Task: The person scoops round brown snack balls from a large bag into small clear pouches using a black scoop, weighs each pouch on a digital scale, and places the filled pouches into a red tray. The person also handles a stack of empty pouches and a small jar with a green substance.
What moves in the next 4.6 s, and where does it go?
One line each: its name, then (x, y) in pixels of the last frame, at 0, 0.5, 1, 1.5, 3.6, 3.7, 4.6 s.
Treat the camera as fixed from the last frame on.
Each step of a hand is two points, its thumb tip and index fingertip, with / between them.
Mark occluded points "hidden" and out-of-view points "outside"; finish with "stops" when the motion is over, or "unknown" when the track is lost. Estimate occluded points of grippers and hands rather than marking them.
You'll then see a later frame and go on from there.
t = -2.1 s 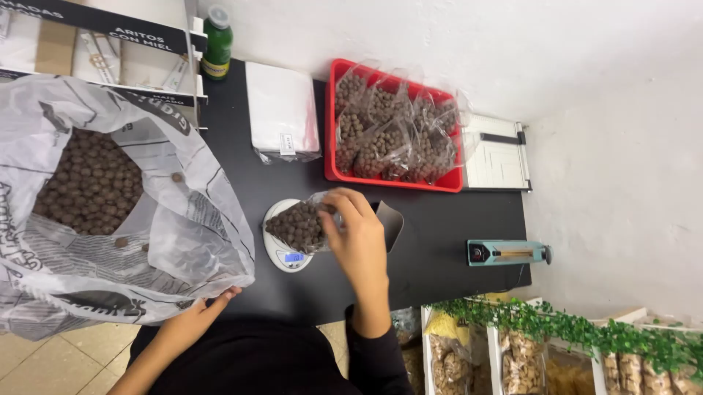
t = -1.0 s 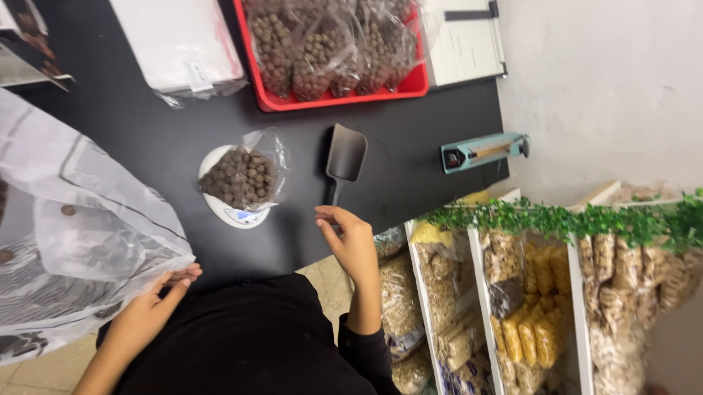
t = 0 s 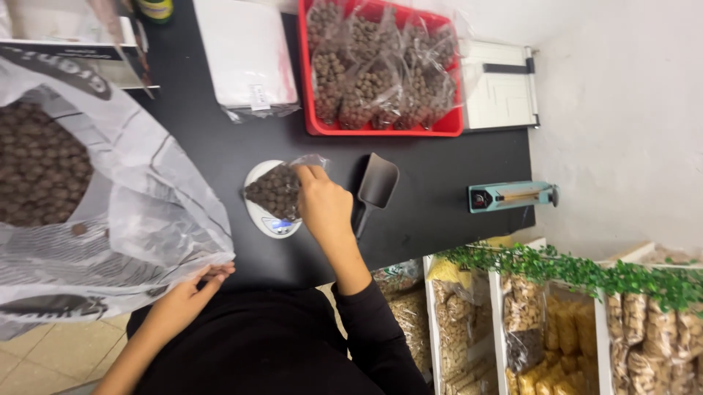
clear pouch filled with brown balls: (279, 190) (276, 191) (303, 178) (303, 178) (279, 4) (278, 6) (272, 9)
stack of empty clear pouches: (247, 58) (247, 58) (247, 58) (247, 58) (247, 58) (247, 58) (226, 81)
right hand: (305, 188)/(296, 169) (303, 188)/(302, 180) (213, 201)/(186, 182) (354, 227)/(349, 219) (290, 3)/(290, 2) (293, 4)/(293, 3) (295, 2)/outside

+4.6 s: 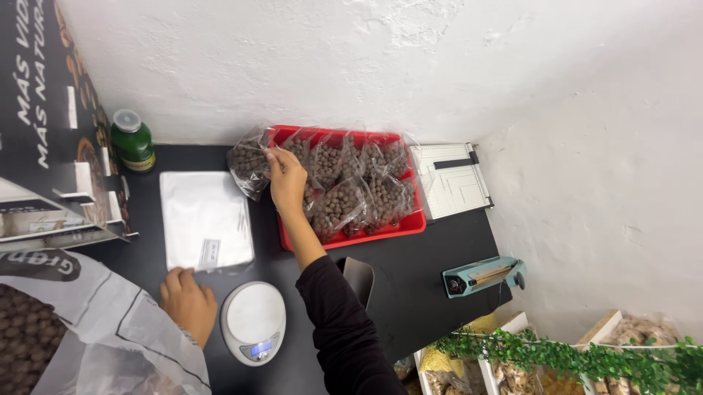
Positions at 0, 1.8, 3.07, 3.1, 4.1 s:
stack of empty clear pouches: (207, 222) (213, 258) stops
right hand: (269, 154)/(263, 149) (227, 363)/(220, 364) (235, 324)/(229, 314) (235, 323)/(229, 314) (275, 368)/(267, 360)

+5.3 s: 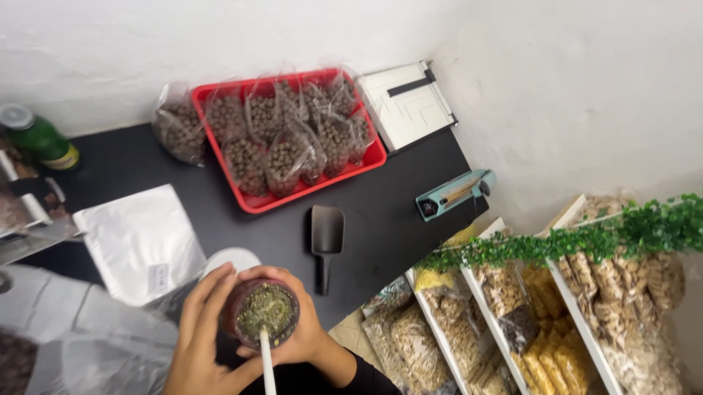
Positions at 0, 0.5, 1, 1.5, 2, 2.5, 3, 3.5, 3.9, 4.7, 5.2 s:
white digital scale: (232, 267) (231, 283) (234, 283) (267, 249) (267, 250) (267, 249) (269, 248) (271, 254) stops
dark red mate cup with green herbs and straw: (264, 313) (402, 246) (459, 246) (495, 262) (495, 277) (499, 276) (477, 269) (462, 257) (449, 266) (455, 288) (460, 304)
left hand: (265, 352)/(232, 275) (241, 294)/(212, 279) (242, 290)/(207, 280) (273, 266)/(246, 250) (273, 265)/(246, 248) (273, 265)/(245, 249) (280, 265)/(246, 248) (304, 261)/(293, 246) (459, 315)/(464, 304) (260, 278)/(255, 266) (186, 306)/(172, 308)
right hand: (244, 357)/(268, 271) (377, 285)/(391, 219) (434, 280)/(444, 220) (479, 289)/(480, 235) (503, 284)/(487, 251) (506, 296)/(484, 249) (459, 301)/(461, 241) (442, 285)/(446, 233) (434, 294)/(431, 240) (443, 316)/(438, 255) (448, 335)/(444, 268)

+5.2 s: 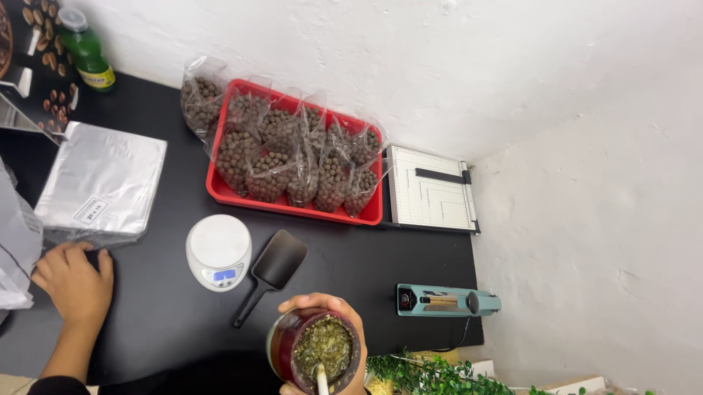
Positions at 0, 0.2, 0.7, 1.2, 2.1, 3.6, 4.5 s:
stack of empty clear pouches: (103, 183) (103, 183) (101, 180) (107, 180) (107, 177) (107, 170) (106, 169)
dark red mate cup with green herbs and straw: (315, 349) (307, 352) (311, 359) (311, 364) (312, 366) (314, 361) (314, 359)
left hand: (104, 253)/(90, 247) (107, 251)/(101, 242) (134, 251)/(127, 234) (128, 244)/(132, 221) (114, 230)/(108, 233) (119, 215)/(119, 224) (115, 231)/(118, 223)
right hand: (284, 392)/(332, 303) (283, 388)/(323, 303) (356, 384)/(332, 316) (357, 387)/(330, 320) (360, 393)/(331, 321) (342, 361)/(331, 316) (296, 394)/(331, 314)

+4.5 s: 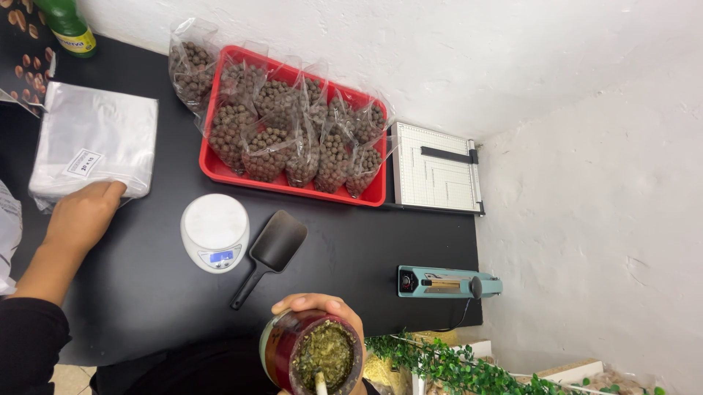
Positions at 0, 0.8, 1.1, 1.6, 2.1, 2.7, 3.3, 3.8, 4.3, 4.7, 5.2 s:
stack of empty clear pouches: (96, 143) (91, 144) (92, 144) (95, 146) (97, 145) (99, 145) (91, 147) (73, 156) (66, 154) (80, 151) (82, 156)
dark red mate cup with green herbs and straw: (313, 352) (312, 355) (313, 356) (317, 358) (317, 359) (317, 361) (314, 359) (309, 360) (301, 362) (305, 365) (309, 366)
left hand: (108, 208)/(110, 200) (119, 203)/(110, 193) (116, 203)/(105, 199) (111, 199)/(109, 201) (113, 200)/(107, 202) (107, 206)/(102, 206) (112, 217)/(112, 202) (108, 242)/(103, 241) (137, 227)/(117, 198) (121, 205)/(116, 187) (146, 227)/(120, 187)
right hand: (294, 389)/(332, 305) (327, 375)/(332, 308) (336, 373)/(332, 310) (366, 391)/(339, 313) (363, 392)/(338, 316) (352, 379)/(335, 316) outside/(332, 312) outside/(327, 310) outside/(321, 313) outside/(322, 319) outside/(326, 320)

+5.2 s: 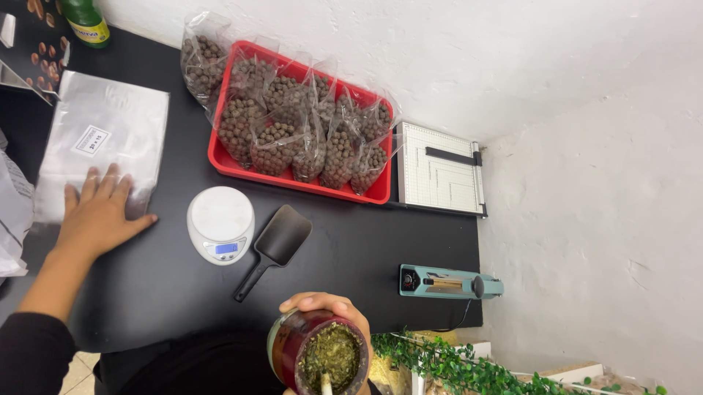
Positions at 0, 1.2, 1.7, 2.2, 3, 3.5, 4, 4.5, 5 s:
stack of empty clear pouches: (105, 136) (88, 138) (88, 138) (88, 138) (92, 136) (89, 136) (85, 132) (85, 132) (79, 136)
dark red mate cup with green herbs and straw: (320, 351) (310, 349) (310, 353) (308, 356) (310, 357) (307, 347) stops
single empty clear pouch: (90, 206) (87, 259) (109, 273) (122, 290) (113, 286) stops
left hand: (154, 216)/(129, 176) (136, 280)/(146, 265) (136, 254)/(108, 221) (157, 292)/(133, 261) (68, 213)/(79, 190) (84, 215)/(95, 195) (112, 213)/(117, 190) (114, 216)/(102, 205) (109, 246)/(98, 248)
right hand: outside/(337, 307) outside/(330, 306) outside/(330, 308) (346, 382)/(327, 310) (342, 383)/(328, 310) (275, 394)/(324, 301) outside/(324, 301) (274, 394)/(328, 300) outside/(323, 303)

